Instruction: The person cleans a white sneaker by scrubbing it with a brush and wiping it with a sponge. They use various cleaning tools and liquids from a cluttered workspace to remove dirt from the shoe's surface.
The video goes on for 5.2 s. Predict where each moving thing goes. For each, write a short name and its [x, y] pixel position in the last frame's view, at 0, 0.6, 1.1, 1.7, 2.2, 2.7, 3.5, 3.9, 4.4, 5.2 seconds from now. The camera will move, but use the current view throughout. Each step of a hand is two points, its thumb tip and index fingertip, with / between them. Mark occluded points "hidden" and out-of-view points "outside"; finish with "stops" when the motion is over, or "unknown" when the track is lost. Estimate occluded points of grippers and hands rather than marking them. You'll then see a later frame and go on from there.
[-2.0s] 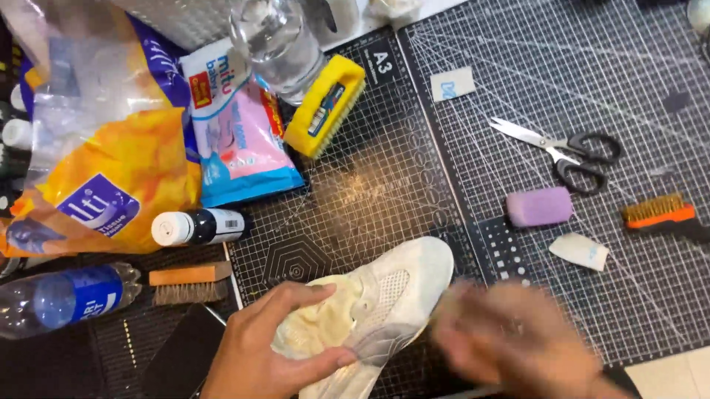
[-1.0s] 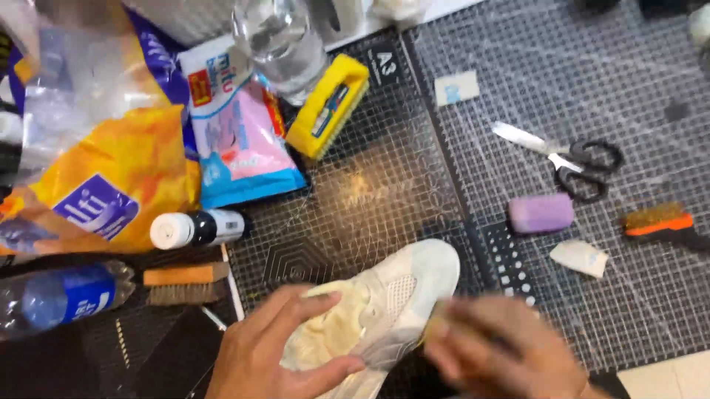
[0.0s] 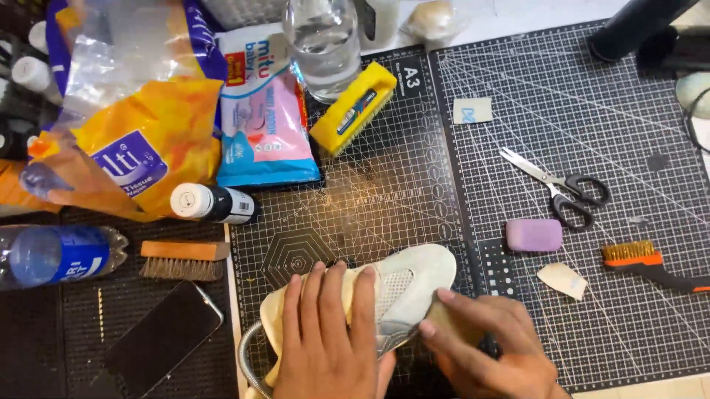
white sneaker: [357, 310] [355, 310] [355, 309] [356, 303] [354, 296] [356, 300] [359, 301] [357, 304] stops
tan sponge block: [455, 321] [451, 314] [470, 267] [481, 263] [458, 279] [449, 313] [443, 312] [455, 276] [449, 268] [446, 267]
left hand: [392, 337]/[367, 272] [395, 343]/[366, 271] [398, 346]/[368, 269] [396, 352]/[364, 267] [394, 341]/[362, 262] [384, 325]/[366, 267] [378, 315]/[366, 270] [392, 332]/[370, 270] [390, 335]/[366, 274] [391, 328]/[365, 274]
right hand: [431, 337]/[429, 316] [441, 315]/[445, 292] [442, 283]/[446, 280] [452, 279]/[456, 262] [441, 288]/[434, 251] [437, 322]/[433, 298] [431, 314]/[423, 297] [428, 299]/[434, 272] [419, 284]/[429, 269] [427, 291]/[420, 267]

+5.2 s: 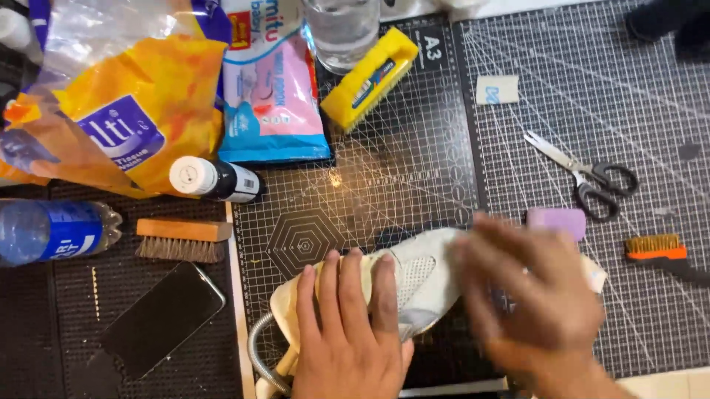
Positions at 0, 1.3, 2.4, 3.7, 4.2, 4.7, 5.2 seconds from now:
white sneaker: [368, 295] [385, 296] [402, 298] [406, 330] [390, 306] stops
tan sponge block: [477, 257] [478, 311] [509, 323] outside [506, 358] [502, 374] [493, 332]
left hand: [408, 319]/[385, 262] [404, 300]/[397, 261] [427, 327]/[412, 264] [432, 371]/[506, 318] [449, 358]/[473, 275] [456, 335]/[462, 278] [457, 335]/[456, 289]
right hand: [454, 283]/[448, 257] [456, 303]/[458, 290] [494, 329]/[490, 314] outside/[546, 362] [487, 377]/[474, 352] [481, 392]/[474, 373] [477, 354]/[472, 330]

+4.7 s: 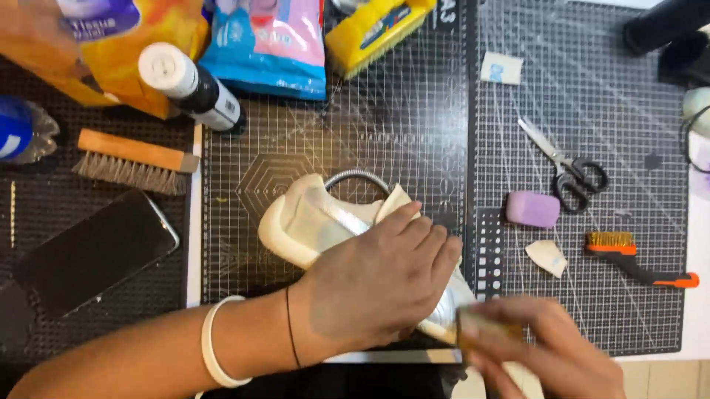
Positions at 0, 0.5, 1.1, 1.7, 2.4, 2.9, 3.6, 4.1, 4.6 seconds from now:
white sneaker: [368, 257] [369, 261] [375, 261] [375, 264] [383, 262] [384, 261] [381, 266] [375, 259] [376, 265]
tan sponge block: [486, 330] [479, 291] [492, 339] [486, 295] [515, 356] [501, 326] [513, 362] [492, 331] [480, 299]
left hand: [439, 294]/[454, 238] [438, 295]/[445, 249] [426, 312]/[442, 251] [433, 312]/[445, 256] [434, 319]/[452, 255] [437, 320]/[456, 254] [432, 324]/[452, 260] [425, 317]/[450, 251] [430, 320]/[445, 259]
right hand: [462, 347]/[458, 328] [460, 312]/[458, 288] [472, 354]/[462, 327] [468, 322]/[464, 295] [491, 374]/[493, 331] [474, 347]/[476, 324] [481, 381]/[490, 350] [473, 362]/[477, 332] [469, 328]/[460, 300]

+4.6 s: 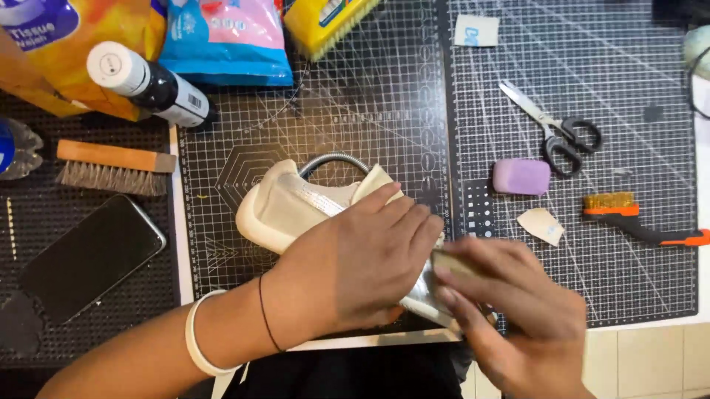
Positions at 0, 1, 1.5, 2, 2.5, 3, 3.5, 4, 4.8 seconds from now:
white sneaker: [353, 244] [362, 242] [365, 244] [373, 245] [401, 307] [412, 311] [466, 370] [393, 313] [378, 301]
tan sponge block: [457, 272] [492, 320] [498, 346] [484, 324] [606, 332] [595, 327] [571, 326] [455, 286] [419, 231]
left hand: [412, 297]/[421, 233] [412, 310]/[443, 222] [412, 304]/[442, 226] [416, 311]/[452, 236] [443, 343]/[461, 295] [373, 390]/[384, 296] outside/[451, 308] [406, 345]/[379, 235] [397, 322]/[370, 229]
right hand: [446, 301]/[438, 274] [469, 352]/[460, 318] [477, 375]/[474, 336] [470, 354]/[467, 329] [601, 326]/[611, 296] [574, 327]/[591, 307] [559, 322]/[549, 299] [454, 300]/[442, 255] [406, 243]/[402, 211]

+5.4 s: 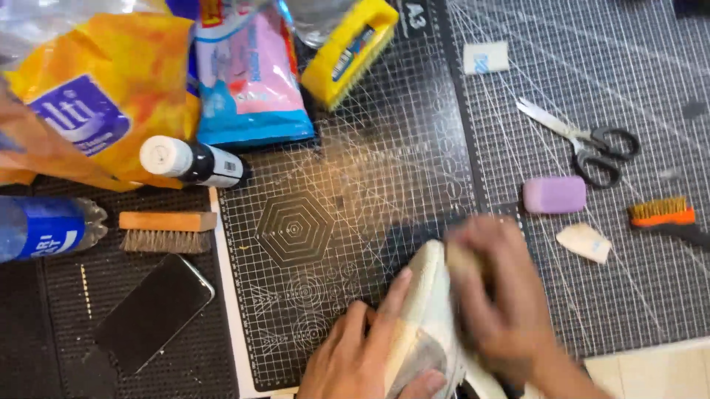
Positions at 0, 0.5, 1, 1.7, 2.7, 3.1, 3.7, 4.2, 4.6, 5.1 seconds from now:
white sneaker: [426, 338] [420, 328] [430, 333] [429, 325] [423, 333] [424, 340] outside outside outside outside
tan sponge block: [466, 266] [458, 315] [475, 249] [469, 278] [454, 338] [470, 329] [498, 355] outside outside outside
left hand: [448, 371]/[403, 271] [448, 370]/[402, 271] [442, 374]/[401, 270] [455, 364]/[406, 272] [450, 365]/[402, 262] [449, 368]/[401, 264] outside/[386, 326] outside/[414, 396] outside/[408, 378] outside
right hand: [452, 270]/[440, 264] [461, 310]/[447, 273] [472, 268]/[456, 234] [470, 278]/[443, 253] [452, 335]/[443, 306] [466, 325]/[446, 299] [497, 366]/[477, 324] outside outside outside

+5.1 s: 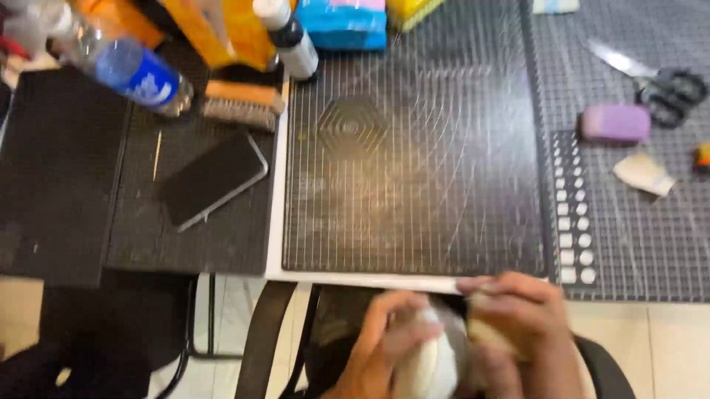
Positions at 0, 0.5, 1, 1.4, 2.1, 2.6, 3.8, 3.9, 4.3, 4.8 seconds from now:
white sneaker: [430, 355] [442, 352] [446, 363] [444, 353] [444, 379] [454, 384] [437, 366] [440, 361] [447, 361] [446, 364]
tan sponge block: [490, 326] [470, 391] [492, 379] [489, 361] [491, 370] [490, 372] [470, 389] [475, 385] [458, 386] [481, 384]
left hand: [457, 370]/[437, 302] [469, 396]/[445, 320] [472, 372]/[452, 324] [470, 371]/[454, 322] [476, 387]/[453, 353] [482, 396]/[461, 363] [458, 386]/[451, 338] [455, 378]/[452, 339] [458, 370]/[455, 335] [467, 386]/[446, 339]
right hand: [475, 303]/[468, 274] [457, 390]/[468, 367] [471, 363]/[475, 341] [469, 368]/[469, 345] [468, 364]/[459, 346] [475, 379]/[461, 361] [465, 380]/[466, 365] [455, 388]/[461, 376] [448, 389]/[458, 380] [459, 395]/[465, 378]

